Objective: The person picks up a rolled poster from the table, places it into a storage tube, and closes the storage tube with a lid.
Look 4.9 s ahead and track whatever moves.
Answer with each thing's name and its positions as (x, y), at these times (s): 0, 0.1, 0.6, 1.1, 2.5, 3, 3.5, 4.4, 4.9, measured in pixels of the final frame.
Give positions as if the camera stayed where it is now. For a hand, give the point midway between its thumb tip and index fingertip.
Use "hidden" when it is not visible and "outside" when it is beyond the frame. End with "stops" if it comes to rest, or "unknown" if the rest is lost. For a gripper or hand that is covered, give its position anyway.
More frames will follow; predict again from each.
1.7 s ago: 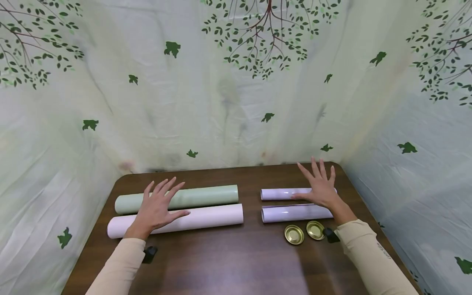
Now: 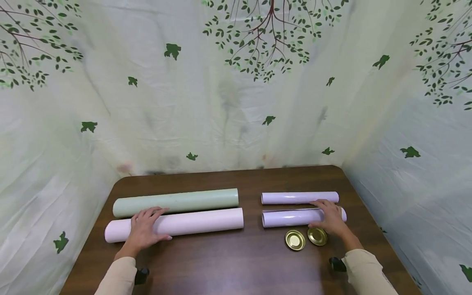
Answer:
pale pink storage tube: (176, 224) (176, 224) (176, 224) (176, 224) (175, 224) (175, 224) (176, 224) (175, 214) (173, 202)
glossy lavender rolled poster: (305, 217) (305, 217) (304, 216) (304, 216) (307, 208) (310, 202) (312, 196) (310, 188) (308, 186)
left hand: (163, 222) (162, 224) (163, 224) (163, 225) (163, 225) (163, 225) (163, 225) (162, 215) (160, 203)
right hand: (302, 213) (301, 215) (300, 215) (299, 216) (302, 209) (305, 202) (307, 196) (304, 188) (303, 186)

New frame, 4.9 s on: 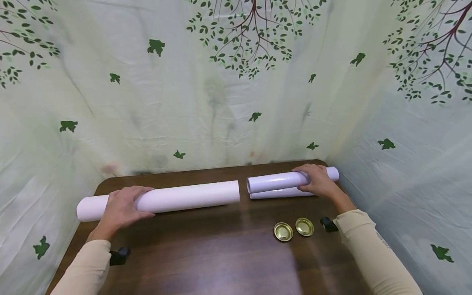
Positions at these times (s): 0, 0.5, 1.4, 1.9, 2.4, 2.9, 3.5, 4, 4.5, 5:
pale pink storage tube: (160, 200) (161, 195) (164, 194) (167, 193) stops
glossy lavender rolled poster: (294, 179) (294, 178) (290, 179) (284, 179) (280, 179) (274, 179) (265, 180) (260, 180) (255, 181) (253, 183)
left hand: (146, 202) (147, 197) (150, 197) (152, 196) stops
right hand: (289, 180) (289, 178) (285, 180) (279, 180) (276, 180) (273, 180) (264, 181) (259, 181) (252, 182) (244, 183)

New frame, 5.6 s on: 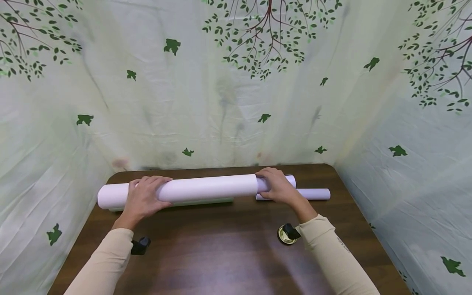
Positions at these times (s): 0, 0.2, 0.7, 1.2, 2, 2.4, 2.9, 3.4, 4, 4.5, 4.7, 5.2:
right hand: (251, 184) (254, 184) (274, 182) (287, 180) (284, 183) (282, 183) (280, 184) (273, 183) (268, 183) (261, 184) stops

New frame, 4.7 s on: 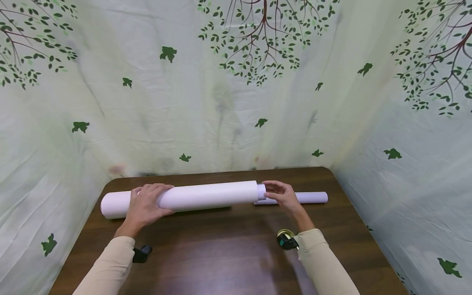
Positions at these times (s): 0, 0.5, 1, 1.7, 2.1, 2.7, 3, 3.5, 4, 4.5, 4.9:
pale pink storage tube: (180, 197) (183, 198) (183, 198) (182, 198) (181, 199) (174, 202) stops
left hand: (167, 199) (169, 199) (169, 199) (168, 200) (168, 201) (160, 204) stops
right hand: (256, 189) (256, 190) (253, 190) (252, 190) (258, 191) (275, 202) (283, 210) (293, 222) (299, 230) (299, 233) (301, 236)

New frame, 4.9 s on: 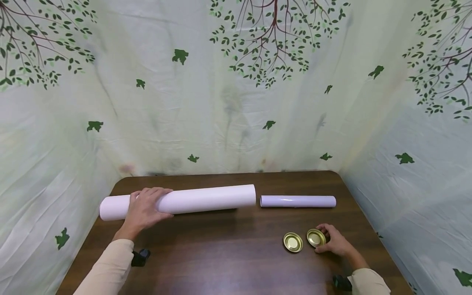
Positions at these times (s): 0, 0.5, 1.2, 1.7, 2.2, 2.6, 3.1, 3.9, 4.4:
gold metal lid: (316, 238) (316, 238) (314, 234) (313, 229) (307, 227) (299, 221) (293, 214) (282, 204) (275, 202)
right hand: (308, 240) (307, 239) (305, 237) (304, 230) (298, 227) (290, 223) (284, 216) (273, 206) (266, 204)

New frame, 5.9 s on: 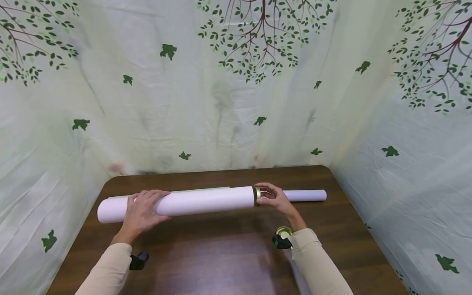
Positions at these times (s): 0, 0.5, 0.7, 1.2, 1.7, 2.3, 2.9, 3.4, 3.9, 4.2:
gold metal lid: (257, 196) (254, 194) (254, 194) (255, 196) (256, 196) (257, 198) (256, 200) (256, 201) (254, 203) (253, 205)
right hand: (249, 194) (247, 192) (245, 192) (246, 193) (248, 197) (248, 197) (247, 199) (247, 199) (244, 202) (242, 204)

